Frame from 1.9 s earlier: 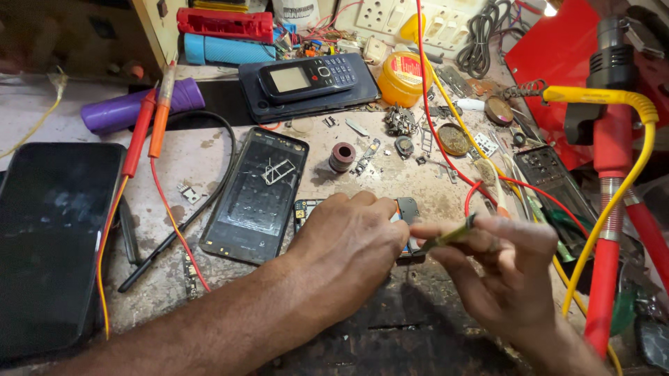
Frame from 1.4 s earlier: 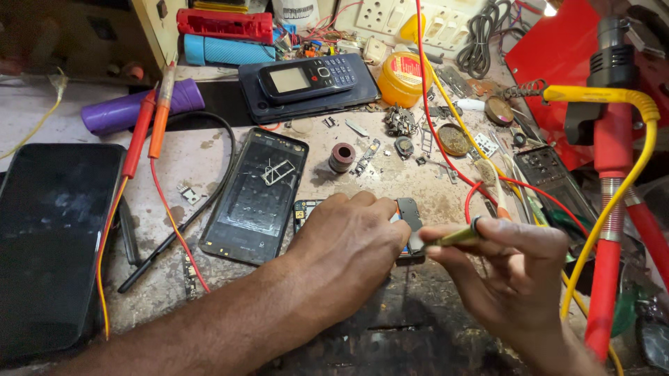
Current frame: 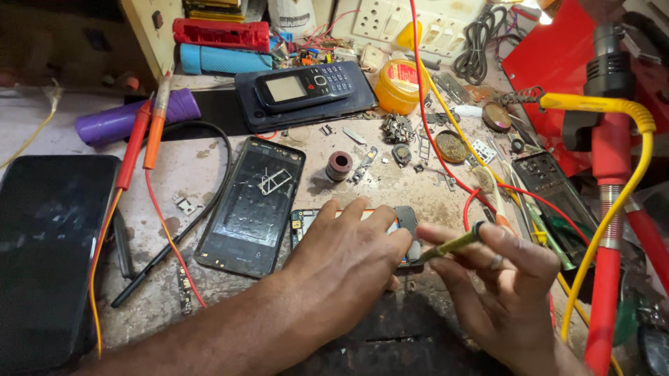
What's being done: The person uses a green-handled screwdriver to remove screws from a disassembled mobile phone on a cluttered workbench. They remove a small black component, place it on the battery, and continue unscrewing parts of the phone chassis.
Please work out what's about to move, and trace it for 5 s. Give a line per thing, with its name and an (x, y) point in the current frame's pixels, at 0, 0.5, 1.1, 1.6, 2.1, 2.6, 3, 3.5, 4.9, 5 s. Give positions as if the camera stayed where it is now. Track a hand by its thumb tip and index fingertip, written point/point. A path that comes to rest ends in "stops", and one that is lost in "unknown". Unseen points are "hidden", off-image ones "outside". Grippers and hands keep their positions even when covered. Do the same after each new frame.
green-handled screwdriver: (453, 245) (453, 248) (456, 237) (532, 245) (512, 229) (408, 171) (389, 164) (421, 176) (446, 165) (445, 165)
opened smartphone with white and orange battery: (358, 238) (360, 239) (362, 240) (410, 270) (403, 265) stops
small black phone cover strip: (364, 165) (364, 165) (364, 165) (364, 165) (364, 165) (364, 165) (361, 172) (376, 167) (386, 166) (384, 165)
left hand: (389, 276)/(394, 252) (397, 274)/(403, 247) (398, 282)/(402, 245) (429, 326)/(445, 285) (378, 244)/(377, 236) (352, 188)/(360, 158) (319, 164)/(324, 160) (375, 158)/(369, 154) (364, 182)/(363, 163) (363, 175)/(364, 159)
right hand: (440, 272)/(491, 241) (434, 272)/(492, 243) (437, 257)/(491, 215) (524, 265)/(512, 225) (513, 241)/(493, 220) (381, 184)/(387, 152) (382, 174)/(366, 155) (409, 174)/(392, 158) (422, 162)/(415, 153) (422, 159)/(412, 152)

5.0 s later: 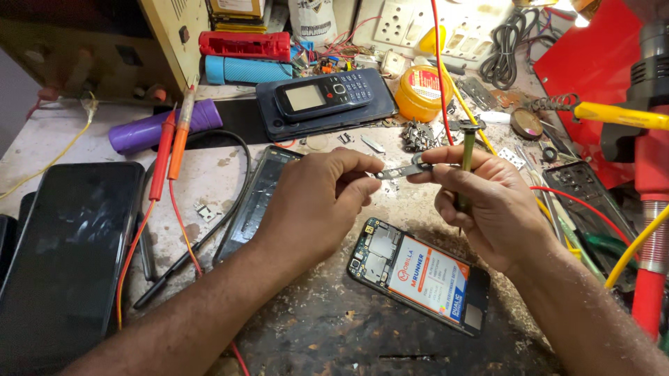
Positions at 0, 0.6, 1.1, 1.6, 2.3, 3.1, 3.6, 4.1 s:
green-handled screwdriver: (465, 172) (457, 177) (442, 182) (435, 178) (553, 227) (477, 250) (545, 209) (471, 161)
small black phone cover strip: (402, 171) (391, 181) (391, 189) (392, 194) (406, 176) (406, 170) (411, 170) (410, 178)
white and orange toothbrush: (540, 225) (540, 225) (540, 225) (540, 225) (573, 230) (464, 227) (544, 213) hidden
left hand: (376, 182)/(378, 166) (359, 174)/(351, 188) (367, 181)/(357, 194) (372, 182)/(363, 195) (378, 170)/(370, 196) (380, 164)/(380, 184) (382, 165)/(379, 186) (399, 188)/(395, 184)
right hand: (440, 166)/(430, 158) (438, 169)/(425, 151) (414, 186)/(407, 179) (418, 189)/(407, 170) (521, 230)/(542, 210) (453, 243)/(468, 224) (521, 210)/(542, 210) (448, 165)/(431, 167)

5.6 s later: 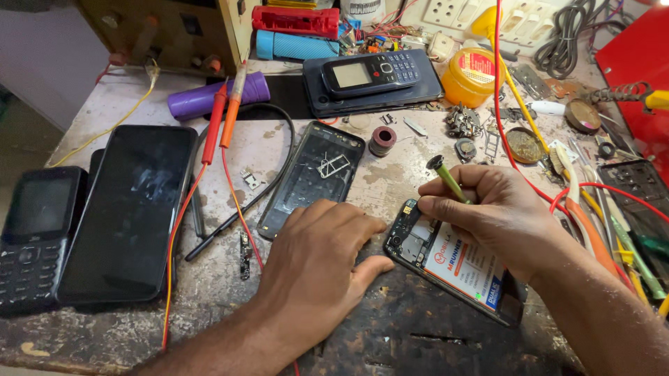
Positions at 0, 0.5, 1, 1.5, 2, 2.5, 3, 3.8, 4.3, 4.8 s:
green-handled screwdriver: (455, 188) (454, 189) (451, 189) (445, 191) (459, 182) (426, 214) (572, 128) (521, 152) (509, 149) (515, 141)
small black phone cover strip: (401, 226) (401, 226) (402, 223) (402, 222) (405, 212) (406, 210) (407, 209) (399, 220) stops
left hand: (389, 271)/(381, 226) (391, 269)/(382, 224) (393, 263)/(387, 236) (392, 262)/(388, 251) (385, 257)/(394, 250) (383, 260)/(393, 248) (399, 276)/(405, 238) (425, 268)/(407, 247) (415, 279)/(402, 262) (413, 284)/(411, 251)
right hand: (426, 205)/(421, 198) (424, 209)/(421, 201) (418, 212)/(417, 204) (413, 214)/(414, 204) (436, 196)/(425, 192) (440, 225)/(423, 203) (574, 150)/(544, 131) (498, 171)/(563, 131) (479, 179)/(550, 120) (487, 168)/(547, 107)

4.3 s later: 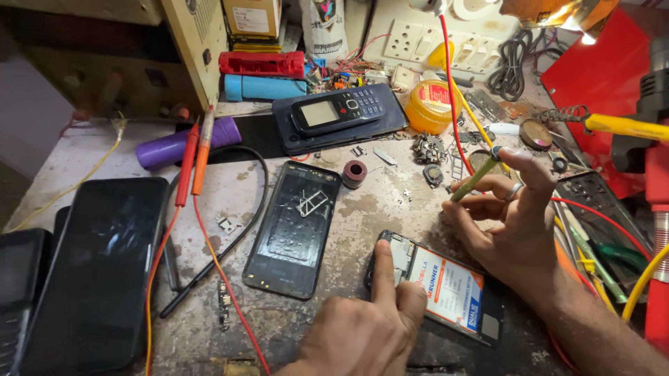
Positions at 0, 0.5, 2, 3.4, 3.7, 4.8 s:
green-handled screwdriver: (471, 181) (476, 173) (444, 171) (412, 205) (421, 201) (416, 202)
left hand: (399, 311)/(385, 295) (397, 318)/(393, 284) (398, 293)/(383, 283) (399, 297)/(389, 278) (386, 296)/(388, 255) (383, 292)/(387, 260)
right hand: (448, 208)/(503, 154) (454, 198)/(500, 142) (431, 195)/(478, 134) (417, 223)/(440, 181) (406, 222)/(447, 176) (404, 230)/(439, 180)

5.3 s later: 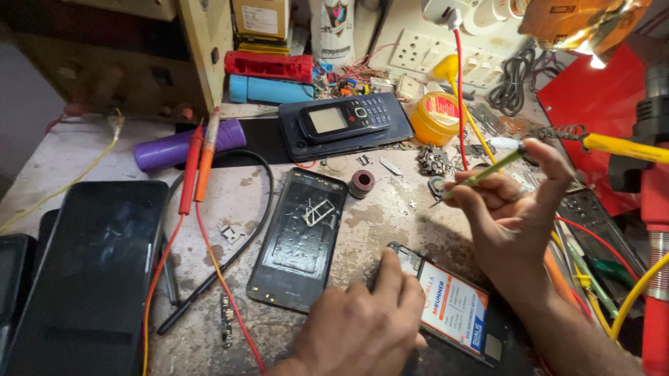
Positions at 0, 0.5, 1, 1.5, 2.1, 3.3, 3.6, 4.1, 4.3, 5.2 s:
green-handled screwdriver: (482, 175) (474, 175) (464, 194) (432, 227) (428, 225) (420, 248) (415, 249) (417, 247) (417, 243) (415, 263)
small black phone cover strip: (384, 265) (390, 261) (398, 257) (387, 263) (387, 263) (391, 256) stops
left hand: (417, 337)/(395, 278) (409, 319)/(386, 275) (400, 310)/(376, 279) (405, 330)/(399, 295) (388, 359)/(383, 289) (397, 335)/(380, 285) (394, 329)/(379, 282) (393, 349)/(379, 284) (396, 352)/(379, 284) (395, 358)/(381, 287)
right hand: (457, 191)/(520, 146) (456, 192)/(507, 154) (447, 215)/(499, 160) (415, 253)/(462, 196) (414, 254)/(458, 193) (410, 273)/(457, 233) (397, 273)/(446, 219) (401, 274)/(450, 233) (406, 278)/(451, 232) (406, 285)/(448, 257)

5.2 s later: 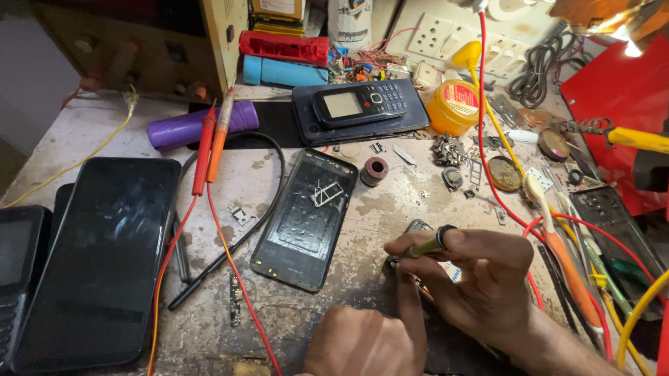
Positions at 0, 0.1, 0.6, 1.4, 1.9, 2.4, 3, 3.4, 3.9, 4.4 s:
green-handled screwdriver: (422, 248) (423, 251) (490, 168) (467, 179) (447, 191) (436, 194) stops
opened smartphone with white and orange battery: (441, 289) (441, 292) (447, 306) (437, 284) stops
left hand: (399, 341)/(386, 273) (404, 341)/(389, 270) outside/(387, 272) (422, 335)/(398, 323) (432, 375)/(391, 259) (432, 370)/(383, 257) (430, 370)/(382, 257) (429, 369)/(384, 260) stops
right hand: (412, 269)/(456, 241) (411, 266)/(460, 243) (466, 183)/(531, 140) (448, 194)/(501, 158) (434, 207)/(482, 154) (423, 214)/(469, 160) (425, 211)/(472, 158) stops

